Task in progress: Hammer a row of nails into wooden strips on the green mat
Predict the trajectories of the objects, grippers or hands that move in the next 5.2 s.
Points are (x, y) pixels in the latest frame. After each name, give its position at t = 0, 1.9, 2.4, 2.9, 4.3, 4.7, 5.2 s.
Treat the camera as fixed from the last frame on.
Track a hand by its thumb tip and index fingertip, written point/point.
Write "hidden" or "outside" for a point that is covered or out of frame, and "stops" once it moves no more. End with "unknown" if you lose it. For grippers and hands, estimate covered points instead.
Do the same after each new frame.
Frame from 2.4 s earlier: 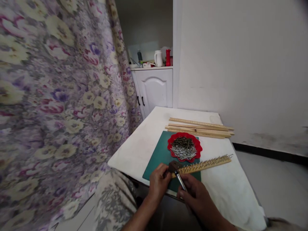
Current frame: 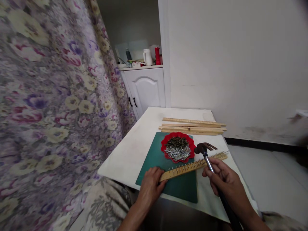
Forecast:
claw hammer with black handle: (213, 173) hidden (268, 164) (262, 164) (218, 165) (203, 175) (199, 178)
small metal nail: hidden hidden hidden hidden (173, 153) (189, 172) (189, 176)

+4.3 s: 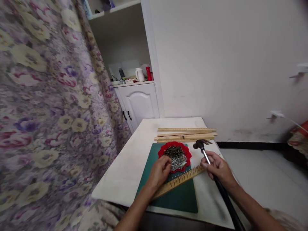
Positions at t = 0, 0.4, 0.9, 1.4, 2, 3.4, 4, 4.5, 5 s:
claw hammer with black handle: (212, 169) (200, 181) (197, 185) (196, 188) (193, 190) (184, 199) (205, 177) (205, 174) (202, 177)
small metal nail: (171, 163) (187, 180) (187, 184) (160, 189) (167, 186) (169, 187) hidden hidden hidden
left hand: (170, 165)/(172, 166) (186, 182)/(187, 186) (185, 186)/(186, 185) (160, 188)/(161, 193) (167, 188)/(169, 192) (168, 190)/(170, 192) (165, 172)/(167, 173) (173, 163)/(174, 165) (168, 163)/(170, 164)
right hand: (203, 163)/(203, 154) (190, 177)/(191, 166) (189, 183)/(186, 174) (187, 186)/(186, 175) (186, 189)/(184, 177) (180, 200)/(176, 194) (200, 170)/(196, 165) (201, 167)/(197, 164) (197, 171)/(194, 168)

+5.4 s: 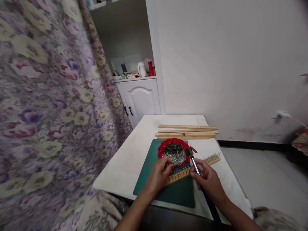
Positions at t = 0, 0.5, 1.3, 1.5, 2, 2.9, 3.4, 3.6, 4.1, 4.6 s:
claw hammer with black handle: (199, 175) (195, 181) (194, 185) (191, 185) (189, 187) (179, 193) (173, 194) (174, 194) (195, 180) (197, 177)
small metal nail: (172, 165) (179, 175) (158, 175) (162, 180) (162, 181) (163, 181) (161, 183) (161, 182) hidden hidden
left hand: (172, 165)/(172, 168) (178, 178)/(178, 180) (159, 176)/(159, 177) (160, 180)/(162, 183) (161, 181)/(163, 183) (161, 181)/(163, 184) (159, 182)/(162, 187) (159, 183)/(162, 186) (155, 181)/(159, 179) (170, 162)/(174, 164)
right hand: (191, 171)/(192, 161) (187, 179)/(187, 168) (186, 182)/(185, 172) (184, 183)/(184, 173) (182, 186)/(182, 175) (173, 195)/(171, 184) (167, 197)/(164, 187) (169, 198)/(166, 187) (189, 177)/(187, 171) (192, 174)/(191, 168)

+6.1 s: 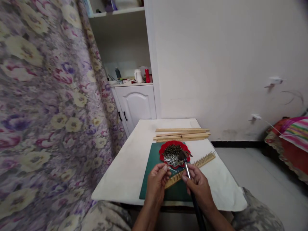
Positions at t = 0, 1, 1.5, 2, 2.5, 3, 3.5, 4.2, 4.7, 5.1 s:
claw hammer with black handle: (190, 180) (191, 205) (199, 202) (197, 202) (189, 196) (180, 195) (182, 195) (179, 196) (178, 197) (192, 192)
small metal nail: (172, 170) (177, 203) (168, 181) (168, 181) (169, 181) (169, 184) (170, 183) (168, 184) (168, 185) (168, 182)
left hand: (168, 166)/(166, 166) (174, 202)/(176, 206) (168, 183)/(168, 185) (168, 182)/(169, 185) (168, 182)/(170, 184) (168, 184)/(170, 187) (168, 184)/(170, 186) (167, 185)/(169, 189) (166, 186)/(169, 190) (167, 185)/(169, 187)
right hand: (183, 174)/(185, 165) (185, 200)/(186, 188) (193, 199)/(193, 188) (192, 199)/(192, 187) (183, 196)/(180, 186) (177, 200)/(171, 187) (178, 196)/(174, 185) (175, 200)/(171, 190) (174, 200)/(171, 191) (188, 190)/(186, 183)

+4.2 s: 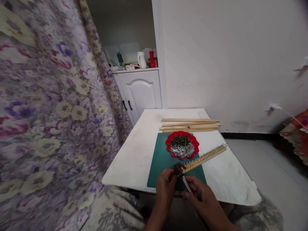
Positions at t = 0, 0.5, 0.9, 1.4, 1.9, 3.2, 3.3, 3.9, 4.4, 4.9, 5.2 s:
claw hammer with black handle: (189, 189) (188, 190) (204, 185) (211, 182) (212, 181) (204, 185) (204, 186) (208, 189) (207, 189) (205, 189) (187, 187)
small metal nail: hidden hidden hidden hidden hidden (188, 187) (189, 189) (169, 175) (172, 172) stops
left hand: (174, 175)/(177, 179) (174, 176)/(176, 180) (175, 176)/(176, 177) (173, 152)/(175, 153) (174, 150)/(175, 151) (191, 192)/(190, 189) (191, 191)/(190, 189) (166, 175)/(168, 176) (171, 171)/(172, 174) stops
right hand: (185, 193)/(180, 182) (184, 193)/(180, 183) (199, 184)/(196, 176) (208, 182)/(204, 175) (210, 182)/(205, 174) (197, 183)/(197, 174) (198, 184)/(197, 176) (202, 186)/(201, 176) (201, 186)/(200, 177) (199, 187)/(197, 177) (183, 188)/(180, 180)

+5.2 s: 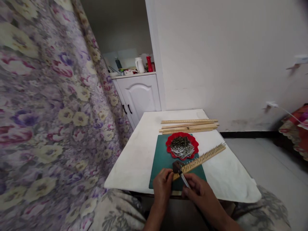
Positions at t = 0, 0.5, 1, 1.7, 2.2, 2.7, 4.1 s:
claw hammer with black handle: (188, 186) (183, 185) (184, 186) (211, 183) (212, 182) (214, 181) (204, 185)
left hand: (171, 173)/(174, 174) (170, 174)/(172, 180) (171, 174)/(173, 179) (172, 158)/(174, 159) (191, 147)/(193, 150) (189, 146)/(191, 148) (178, 179)/(178, 181)
right hand: (184, 187)/(180, 179) (181, 189)/(176, 178) (180, 189)/(176, 180) (208, 183)/(204, 177) unknown

